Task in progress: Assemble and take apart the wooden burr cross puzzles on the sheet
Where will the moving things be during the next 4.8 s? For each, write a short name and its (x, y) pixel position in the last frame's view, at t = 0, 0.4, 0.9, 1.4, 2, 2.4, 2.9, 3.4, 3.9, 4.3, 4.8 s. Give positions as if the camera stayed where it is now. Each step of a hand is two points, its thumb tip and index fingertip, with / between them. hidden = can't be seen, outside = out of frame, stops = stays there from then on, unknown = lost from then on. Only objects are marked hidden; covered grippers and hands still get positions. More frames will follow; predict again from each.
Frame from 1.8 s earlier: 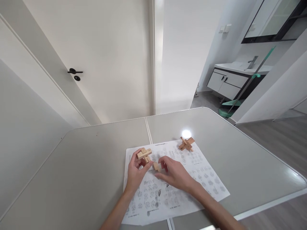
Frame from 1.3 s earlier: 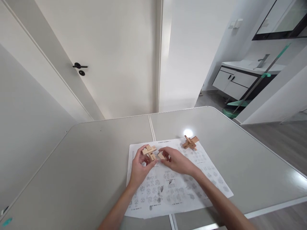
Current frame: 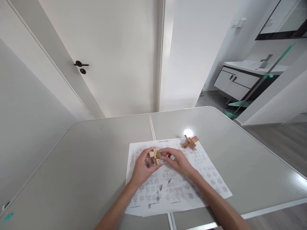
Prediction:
light wooden notched block: (153, 156) (154, 156) (153, 156) (154, 156) (154, 157) (153, 160) (155, 152) (152, 153) (152, 155) (154, 155) (172, 140)
light wooden notched block: (160, 155) (159, 154) (158, 156) (158, 155) (156, 155) (156, 160) (157, 150) (155, 152) (155, 153) (156, 154) (173, 138)
light wooden notched block: (156, 160) (156, 160) hidden hidden (155, 160) (155, 164) (154, 155) (152, 156) (153, 158) (153, 159) (171, 141)
left hand: (161, 164)/(156, 149) (160, 164)/(156, 150) (156, 162)/(154, 151) (156, 162)/(154, 151) (161, 165)/(154, 150) (158, 167)/(155, 152) (154, 159)/(151, 145) (156, 159)/(155, 150) (156, 161)/(154, 149) (157, 162)/(154, 147) (152, 152)/(152, 149)
right hand: (162, 157)/(158, 154) (162, 157)/(158, 154) (155, 161)/(157, 153) (156, 159)/(157, 153) (160, 153)/(159, 157) (160, 154)/(160, 162) (161, 152)/(160, 160) (157, 156)/(161, 162) (158, 157)/(163, 163) (157, 158)/(157, 162) (172, 140)/(170, 144)

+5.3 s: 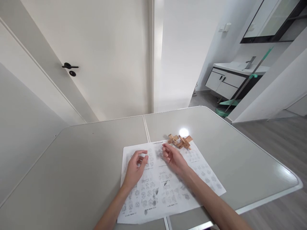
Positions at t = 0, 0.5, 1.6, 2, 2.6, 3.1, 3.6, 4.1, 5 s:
brown slotted wooden slat: (185, 142) (185, 142) (185, 142) (185, 141) (164, 161) (157, 158) (168, 147) (162, 163) hidden
brown slotted wooden slat: (183, 142) (183, 142) (183, 142) (183, 142) (165, 159) (158, 157) (160, 157) (153, 154) (152, 165)
brown C-notched wooden slat: (186, 145) (186, 145) (186, 145) (186, 144) (164, 165) (159, 166) (160, 165) (155, 159) (157, 167)
left hand: (148, 156)/(148, 154) (142, 152)/(144, 154) (126, 149)/(124, 157) (127, 149)/(125, 157) (166, 186)/(162, 148) (164, 178)/(159, 150) (164, 174)/(157, 150) (160, 166)/(151, 147) (149, 152)/(158, 152)
right hand: (166, 143)/(165, 146) (161, 146)/(162, 151) (185, 149)/(190, 162) (185, 145)/(194, 155) (170, 158)/(179, 171) (164, 154)/(172, 165) (172, 146)/(175, 158) (165, 162)/(174, 171) (159, 170)/(163, 179)

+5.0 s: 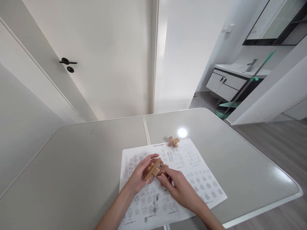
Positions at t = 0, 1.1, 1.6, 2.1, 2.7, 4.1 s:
brown slotted wooden slat: hidden (159, 169) (159, 169) (159, 169) (153, 175) (131, 160)
brown slotted wooden slat: (153, 169) (142, 165) (146, 169) (148, 175) (150, 180) (125, 163)
brown C-notched wooden slat: (157, 171) (161, 160) (162, 163) (163, 167) (158, 173) (137, 157)
left hand: (150, 157)/(159, 157) (141, 166)/(143, 160) (147, 169)/(149, 167) (153, 178)/(149, 165) (162, 187)/(160, 161) (158, 168)/(160, 172)
right hand: (160, 176)/(164, 186) (167, 161)/(166, 165) (167, 165)/(166, 167) (168, 167)/(166, 170) (164, 172)/(160, 173) (172, 147)/(175, 141)

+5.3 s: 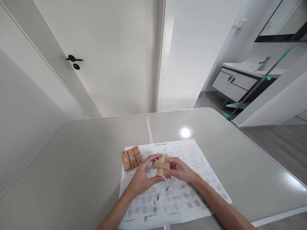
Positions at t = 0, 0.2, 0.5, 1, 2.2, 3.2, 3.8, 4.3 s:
light wooden notched block: (161, 167) (160, 166) (163, 166) (158, 161) (154, 162) (156, 165) (156, 156) (158, 163)
light wooden notched block: (163, 165) (162, 164) (164, 164) (161, 158) (163, 159) stops
light wooden notched block: (160, 171) (160, 169) (164, 170) (164, 163) (161, 164) (162, 164) (174, 163) (168, 160)
left hand: (166, 178)/(162, 156) (166, 177)/(161, 156) (169, 175)/(161, 155) (158, 162)/(159, 152) (156, 160)/(160, 163) (162, 167)/(159, 152) (154, 162)/(151, 158) (160, 174)/(158, 155)
right hand: (163, 174)/(162, 172) (162, 172)/(161, 171) (162, 169)/(165, 168) (161, 169)/(158, 152) (162, 167)/(166, 167) (164, 168)/(171, 176) (179, 164)/(179, 167) (169, 158)/(171, 158)

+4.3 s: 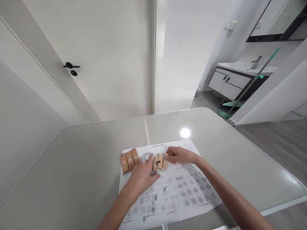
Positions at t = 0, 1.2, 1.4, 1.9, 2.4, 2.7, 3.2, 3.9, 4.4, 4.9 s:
light wooden notched block: (156, 164) (139, 157) (139, 156) stops
light wooden notched block: (160, 161) (142, 155) (142, 154) stops
light wooden notched block: (166, 161) (146, 153) stops
left hand: (158, 175)/(155, 156) (142, 183)/(146, 179) (134, 178)/(137, 177) (116, 167)/(117, 166) (116, 168)/(117, 167) (117, 167)/(117, 167) (118, 168)/(118, 167) (118, 168)/(117, 166) (144, 161)/(139, 146) (147, 158)/(144, 142)
right hand: (166, 159)/(169, 159) (147, 164)/(138, 149) (162, 166)/(158, 157) (189, 183)/(187, 185) (189, 183)/(187, 187) (189, 183)/(189, 189) (191, 184)/(190, 188) (193, 184)/(192, 187) stops

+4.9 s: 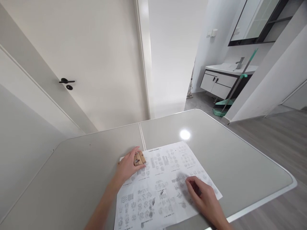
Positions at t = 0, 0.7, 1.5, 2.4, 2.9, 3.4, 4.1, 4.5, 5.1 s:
light wooden notched block: (136, 160) (137, 160) (164, 179) (157, 174) (150, 177) (152, 177) (152, 169) (151, 166) (152, 168)
light wooden notched block: (140, 159) (140, 159) (169, 177) (163, 170) (158, 171) (159, 164) (157, 163) (157, 161) (154, 170)
light wooden notched block: (142, 157) (143, 158) (173, 178) (168, 184) (168, 184) (168, 184) (168, 184) (168, 184) hidden
left hand: (144, 164)/(140, 149) (143, 163)/(140, 151) (174, 193)/(169, 167) (161, 179)/(156, 160) (159, 180)/(154, 161) (148, 169)/(158, 182) (156, 173)/(153, 172) (154, 172)/(153, 171) (158, 176)/(155, 173)
right hand: (187, 183)/(187, 188) (187, 183)/(186, 187) (182, 185)/(179, 182) (168, 177)/(164, 169) (154, 180)/(151, 176) (161, 172)/(153, 169) (160, 171)/(158, 170) (160, 168)/(159, 165) (156, 170)/(157, 170)

